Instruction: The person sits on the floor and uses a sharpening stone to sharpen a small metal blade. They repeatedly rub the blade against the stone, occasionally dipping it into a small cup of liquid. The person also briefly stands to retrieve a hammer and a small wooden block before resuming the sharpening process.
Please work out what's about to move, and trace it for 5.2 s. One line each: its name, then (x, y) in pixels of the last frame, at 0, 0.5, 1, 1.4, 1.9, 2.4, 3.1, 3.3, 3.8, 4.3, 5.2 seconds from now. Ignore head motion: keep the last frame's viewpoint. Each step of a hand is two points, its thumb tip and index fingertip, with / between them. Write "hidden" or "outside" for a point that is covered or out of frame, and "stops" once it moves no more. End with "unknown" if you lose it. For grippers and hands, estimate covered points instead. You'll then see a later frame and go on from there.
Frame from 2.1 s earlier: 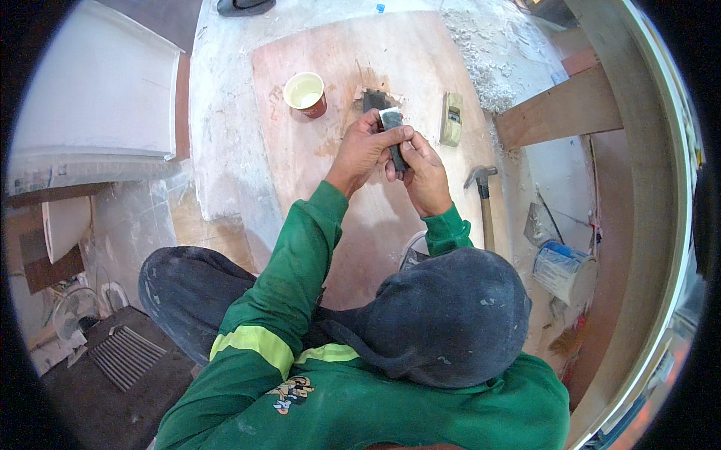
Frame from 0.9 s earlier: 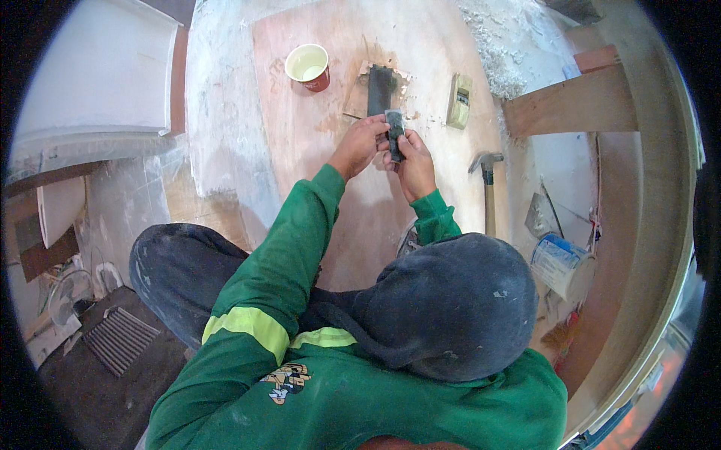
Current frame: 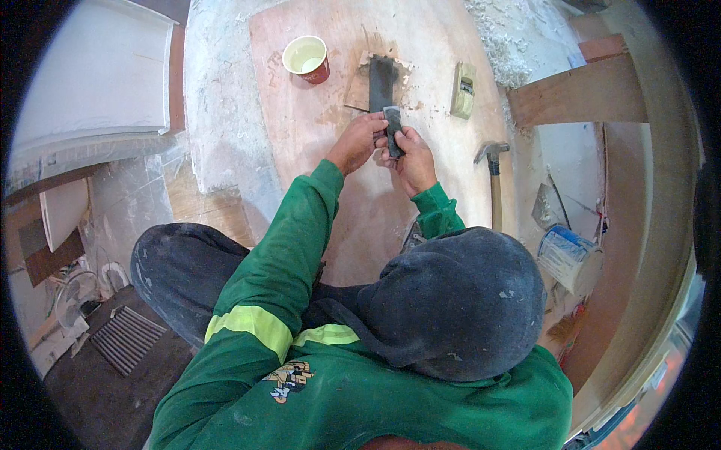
small dark metal plane blade: (394, 132) (394, 132) (402, 124) (406, 121) (396, 92) (388, 75) (390, 102) (392, 79) (390, 93) (396, 112) (387, 76)
left hand: (386, 123)/(396, 121) (387, 125)/(398, 123) (396, 121)/(405, 110) (395, 119)/(401, 99) (369, 112)/(358, 105) (378, 112)/(386, 119) (381, 116)/(386, 124) stops
right hand: (399, 132)/(390, 131) (397, 133)/(389, 131) (403, 129)/(395, 123) (402, 126)/(406, 113) (400, 106)/(403, 82) (386, 79)/(390, 72) (387, 101)/(393, 96) (389, 93)/(393, 89) (387, 101)/(390, 94) (391, 106)/(394, 100) (386, 82)/(389, 78)

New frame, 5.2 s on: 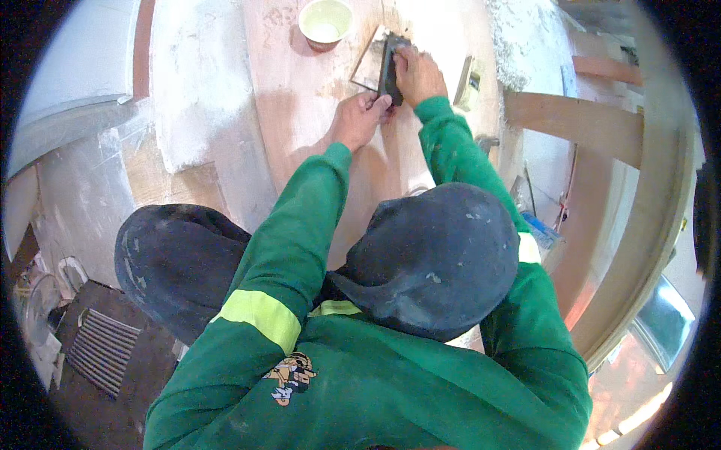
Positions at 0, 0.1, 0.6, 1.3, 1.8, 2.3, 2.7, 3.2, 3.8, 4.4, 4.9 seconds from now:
small dark metal plane blade: (400, 56) (400, 86) (405, 82) (403, 92) (402, 53) (400, 88) (400, 89) (410, 74) (397, 91) (398, 54) (395, 92)
right hand: (399, 62)/(400, 57) (400, 86)/(400, 81) (402, 82)/(405, 79) (401, 90)/(402, 81) (403, 71)/(405, 65) (401, 87)/(403, 81) (401, 88)/(404, 84) (399, 77)/(402, 72) (398, 85)/(401, 80) (398, 62)/(399, 59) (393, 91)/(394, 86)

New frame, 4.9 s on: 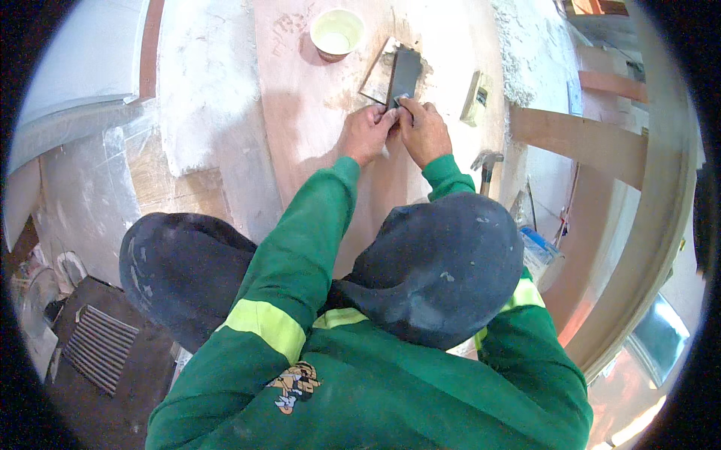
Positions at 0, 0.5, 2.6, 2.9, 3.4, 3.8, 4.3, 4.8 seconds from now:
small dark metal plane blade: (403, 102) (410, 62) (409, 71) (407, 87) (410, 67) (413, 80) (412, 101) (459, 119)
right hand: (401, 102)/(402, 96) (411, 73)/(412, 70) (405, 79)/(409, 76) (404, 87)/(407, 84) (407, 79)/(411, 74) (411, 82)/(411, 76) (407, 98)/(410, 90) (474, 110)/(455, 108)

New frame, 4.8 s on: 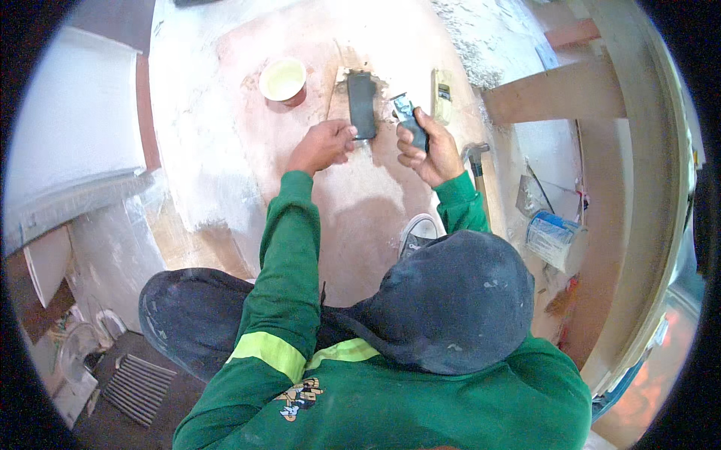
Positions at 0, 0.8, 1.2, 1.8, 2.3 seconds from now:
small dark metal plane blade: (410, 123) (420, 137) (418, 129) (421, 121) (421, 123)
left hand: (360, 132)/(355, 138) (420, 104)/(415, 119) (414, 98)/(413, 115) (411, 103)/(412, 101) (412, 111)/(410, 102)
right hand: (420, 109)/(405, 114) (434, 125)/(409, 124) (433, 122)/(406, 117) (443, 112)/(414, 110) (442, 115)/(415, 112)

